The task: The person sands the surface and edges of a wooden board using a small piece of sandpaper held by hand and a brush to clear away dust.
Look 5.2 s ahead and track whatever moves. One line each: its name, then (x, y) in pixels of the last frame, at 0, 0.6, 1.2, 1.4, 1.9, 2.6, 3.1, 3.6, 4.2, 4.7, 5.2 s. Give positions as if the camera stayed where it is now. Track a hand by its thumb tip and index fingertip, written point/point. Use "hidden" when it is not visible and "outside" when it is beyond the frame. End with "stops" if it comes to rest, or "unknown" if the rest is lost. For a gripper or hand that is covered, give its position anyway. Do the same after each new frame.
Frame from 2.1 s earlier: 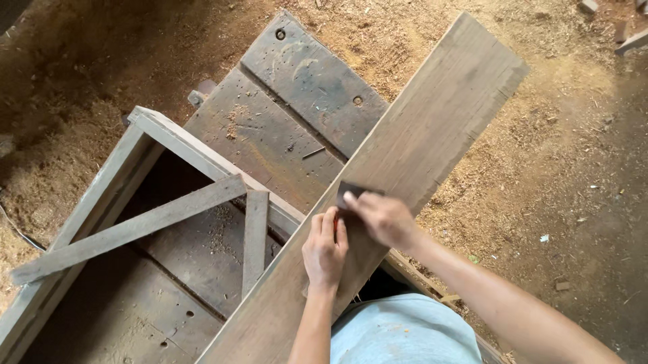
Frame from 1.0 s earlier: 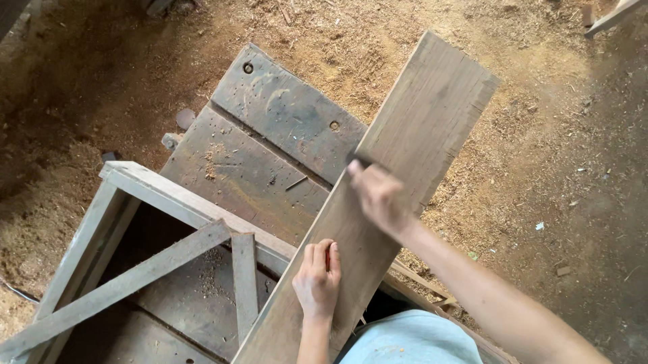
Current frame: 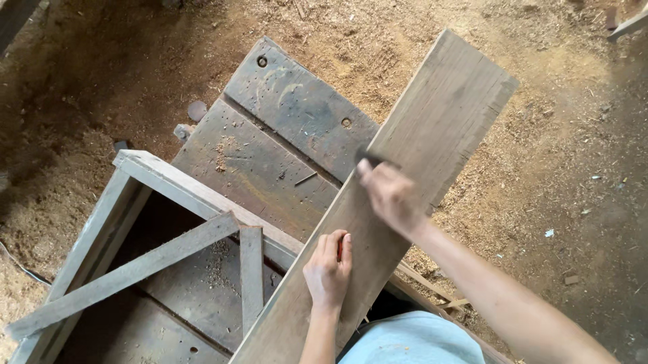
dark piece of sandpaper: (373, 163) (365, 186) (372, 191) (368, 180) (362, 212) (366, 185) (348, 206) (354, 190) (356, 196) (352, 186) (345, 198)
paintbrush with red handle: (331, 271) (331, 270) (332, 270) (327, 263) (329, 268) (325, 277) (321, 277) (312, 270) stops
left hand: (346, 237)/(343, 234) (347, 236)/(343, 233) (348, 236)/(344, 235) (345, 231)/(341, 228) (346, 236)/(342, 225) (348, 245)/(342, 227) (342, 241)/(332, 225) (332, 236)/(319, 222) stops
right hand: (368, 177)/(362, 161) (364, 206)/(360, 198) (369, 207)/(363, 197) (374, 217)/(364, 209) (370, 216)/(358, 203) (363, 211)/(354, 201) (342, 225)/(353, 193) (358, 213)/(352, 184) (351, 200)/(360, 194) (342, 206)/(352, 191) (351, 207)/(360, 204)

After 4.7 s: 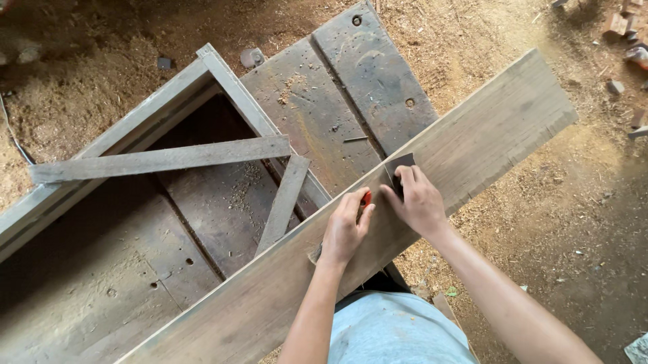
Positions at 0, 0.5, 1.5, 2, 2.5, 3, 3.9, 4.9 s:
dark piece of sandpaper: (400, 169) (387, 179) (394, 172) (414, 162) (405, 167) (386, 190) (384, 192) (412, 195)
paintbrush with red handle: (340, 227) (338, 228) (342, 226) (343, 226) (339, 230) (336, 235) (333, 239) (333, 243)
left hand: (371, 207)/(364, 189) (369, 205)/(364, 188) (372, 205)/(367, 188) (371, 205)/(367, 189) (371, 206)/(372, 188) (369, 207)/(366, 196) (372, 215)/(371, 209) (372, 217)/(371, 211)
right hand: (385, 183)/(398, 174) (390, 188)/(398, 190) (392, 184)/(396, 174) (395, 181)/(397, 173) (394, 186)/(392, 177) (391, 198)/(385, 184) (393, 200)/(389, 187) (405, 212)/(404, 206)

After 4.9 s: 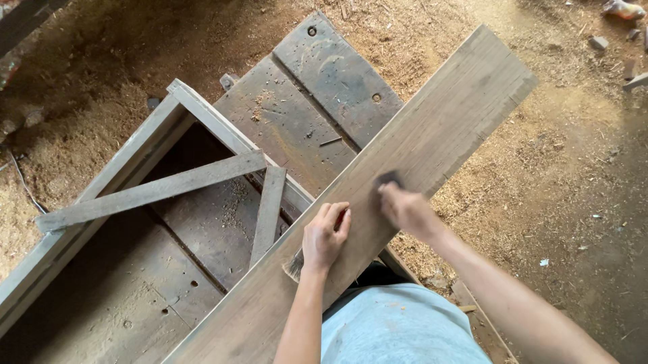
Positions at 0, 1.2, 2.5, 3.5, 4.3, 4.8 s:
dark piece of sandpaper: (389, 182) (394, 206) (388, 200) (359, 206) (350, 181) (317, 204)
paintbrush with red handle: (315, 243) (316, 252) (310, 254) (304, 258) (289, 270) (283, 272)
left hand: (349, 211)/(346, 205) (351, 223)/(350, 216) (343, 226)/(342, 218) (335, 224)/(333, 218) (314, 231)/(312, 227) (301, 230)/(295, 225)
right hand: (386, 200)/(384, 195) (393, 220)/(392, 210) (378, 218)/(378, 209) (359, 216)/(355, 204) (341, 206)/(340, 198) (322, 210)/(317, 201)

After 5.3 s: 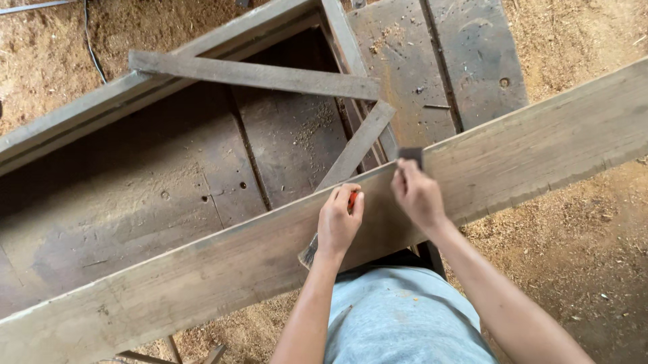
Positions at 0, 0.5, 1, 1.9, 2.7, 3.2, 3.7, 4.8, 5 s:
dark piece of sandpaper: (410, 159) (383, 161) (360, 174) (373, 174) (407, 174) (405, 173) (357, 198) (392, 198) (370, 215)
paintbrush with red handle: (329, 227) (318, 232) (305, 243) (293, 246) (290, 245) (294, 244) (295, 244) (300, 251) (301, 251)
left hand: (360, 194)/(357, 187) (346, 197)/(342, 191) (334, 210)/(331, 203) (322, 215)/(319, 209) (324, 215)/(321, 210) (327, 215)/(324, 210) (328, 214)/(325, 208) (338, 227)/(337, 222) (339, 226)/(338, 221)
right hand: (390, 173)/(393, 166) (371, 182)/(373, 174) (360, 188)/(361, 181) (358, 185)/(359, 178) (388, 180)/(399, 182) (375, 187)/(380, 190) (356, 206)/(365, 202) (371, 213)/(380, 214) (369, 222)/(378, 216)

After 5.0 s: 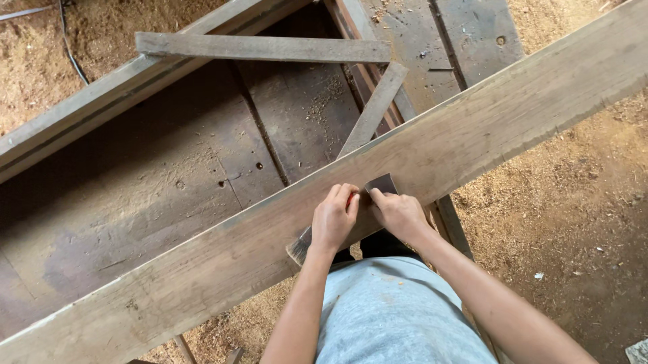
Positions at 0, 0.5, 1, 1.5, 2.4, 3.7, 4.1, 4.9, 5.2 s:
dark piece of sandpaper: (381, 187) (406, 173) (386, 194) (404, 185) (394, 199) (393, 199) (380, 209) (403, 191) (393, 191)
paintbrush with red handle: (321, 225) (323, 226) (322, 226) (326, 231) (318, 244) (317, 250) (317, 250) (304, 250) (300, 250)
left hand: (357, 196)/(355, 191) (362, 198)/(359, 194) (360, 197)/(358, 193) (360, 198)/(357, 195) (361, 220)/(359, 219) (360, 225)/(356, 223) (356, 223)/(353, 219) (344, 219)/(338, 220) (340, 218)/(336, 220)
right hand: (381, 194)/(389, 187) (386, 194)/(395, 192) (385, 207)/(391, 201) (384, 205)/(392, 202) (378, 217)/(385, 214) (377, 214)/(385, 213) (381, 217)/(386, 212) (381, 209)/(389, 209) (377, 208)/(384, 208)

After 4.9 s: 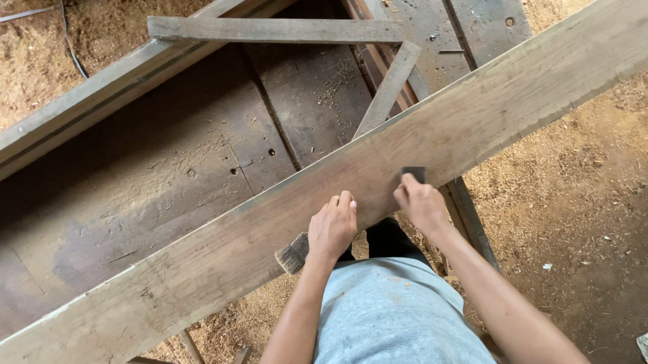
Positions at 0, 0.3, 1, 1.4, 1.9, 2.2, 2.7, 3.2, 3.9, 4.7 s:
dark piece of sandpaper: (412, 176) (402, 175) (396, 174) (379, 185) (366, 191) (360, 186) (376, 157) (349, 191) (362, 164) (347, 161)
paintbrush with red handle: (315, 236) (311, 236) (306, 234) (302, 238) (299, 236) (300, 231) (298, 233) (293, 240) (289, 234) (284, 235)
left hand: (355, 203)/(349, 205) (351, 203)/(346, 205) (346, 204)/(342, 205) (344, 204)/(339, 206) (338, 202)/(335, 205) (343, 199)/(334, 203) (340, 200)/(331, 206) (333, 209)/(327, 213) (329, 203)/(321, 206) (320, 200)/(314, 204)
right hand: (390, 195)/(398, 194) (386, 194)/(393, 193) (370, 196)/(379, 194) (368, 201)/(376, 197) (365, 195)/(373, 192) (356, 197)/(364, 194) (360, 180)/(368, 178) (352, 195)/(360, 191) (345, 182)/(353, 182) (338, 175)/(346, 172)

